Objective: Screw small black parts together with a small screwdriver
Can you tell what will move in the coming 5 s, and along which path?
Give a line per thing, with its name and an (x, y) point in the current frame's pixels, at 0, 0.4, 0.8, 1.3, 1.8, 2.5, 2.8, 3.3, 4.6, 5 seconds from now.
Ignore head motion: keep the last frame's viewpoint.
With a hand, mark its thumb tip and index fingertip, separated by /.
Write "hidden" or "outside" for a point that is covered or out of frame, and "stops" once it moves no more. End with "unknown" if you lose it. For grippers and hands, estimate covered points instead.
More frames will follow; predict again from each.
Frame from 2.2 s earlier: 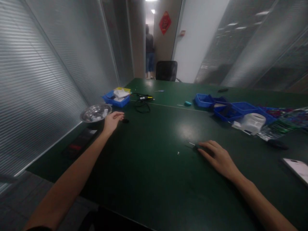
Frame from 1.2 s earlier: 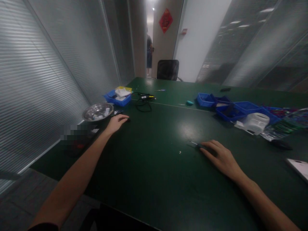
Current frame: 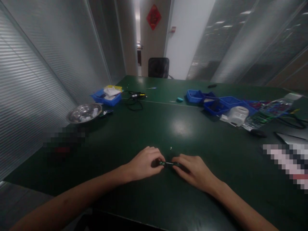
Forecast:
small black plastic part: (158, 163) (158, 164) (158, 163) (157, 163) (156, 163) (121, 120) stops
left hand: (170, 171)/(171, 167) (169, 173)/(171, 170) (170, 173)/(171, 170) (170, 172)/(172, 169) (161, 167)/(167, 168) (127, 126)/(125, 122) (124, 129)/(123, 129) (126, 122)/(124, 121) (129, 122)/(130, 121) (130, 124)/(131, 122)

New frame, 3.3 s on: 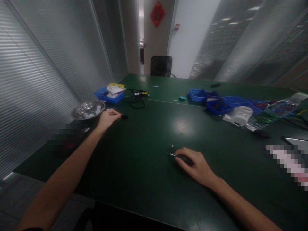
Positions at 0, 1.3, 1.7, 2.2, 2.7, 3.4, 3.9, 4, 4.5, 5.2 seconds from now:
small black plastic part: (124, 117) (125, 116) (125, 116) (159, 153) (159, 154) (152, 146) (125, 111) stops
left hand: (129, 119)/(127, 118) (132, 119)/(132, 118) (132, 121)/(134, 120) (171, 162)/(173, 160) (170, 164)/(175, 155) (153, 151)/(162, 152) (133, 117)/(136, 114) (133, 117)/(134, 113) (130, 121)/(129, 122) (129, 113)/(128, 111)

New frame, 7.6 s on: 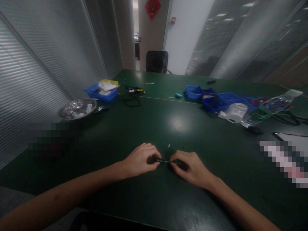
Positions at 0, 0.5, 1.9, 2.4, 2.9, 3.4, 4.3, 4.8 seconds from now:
small black-handled screwdriver: (176, 163) (174, 163) (176, 158) stops
small black plastic part: (154, 159) (154, 159) (111, 111) stops
left hand: (165, 168)/(168, 165) (166, 169)/(168, 165) (115, 117)/(116, 111) (115, 120)/(117, 115) (112, 117)/(113, 116) (116, 115)/(117, 113) (120, 113)/(119, 113) (120, 114)/(119, 113)
right hand: (181, 169)/(179, 169) (178, 168)/(176, 168) (180, 162)/(178, 162) stops

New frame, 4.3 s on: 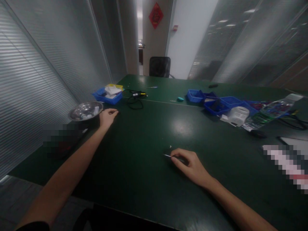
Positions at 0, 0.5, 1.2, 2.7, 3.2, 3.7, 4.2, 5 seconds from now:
small black plastic part: (116, 114) (117, 114) (140, 129) (158, 158) (128, 117) (121, 114) stops
left hand: (125, 116)/(124, 115) (125, 116)/(124, 115) (148, 135)/(148, 133) (167, 168)/(170, 164) (136, 123)/(137, 121) (122, 119)/(122, 118) (121, 127)/(120, 125) (126, 115)/(127, 113)

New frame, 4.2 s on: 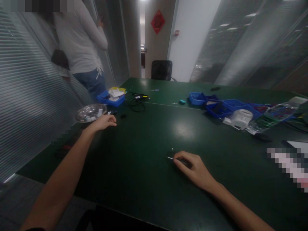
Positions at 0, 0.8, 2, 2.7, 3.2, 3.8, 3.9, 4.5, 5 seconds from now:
small black plastic part: (123, 116) (123, 116) (123, 116) (123, 117) (159, 153) (160, 156) stops
left hand: (124, 129)/(122, 127) (129, 117)/(130, 115) (131, 119)/(130, 118) (132, 120)/(130, 119) (169, 162)/(170, 160) (171, 166)/(173, 163) (171, 166)/(173, 164) (171, 168)/(173, 165) (172, 169)/(174, 166)

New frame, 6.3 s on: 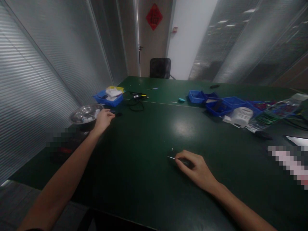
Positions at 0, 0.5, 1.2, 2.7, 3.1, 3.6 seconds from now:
small black plastic part: (118, 114) (118, 114) (118, 114) (135, 125) (161, 159) (160, 159)

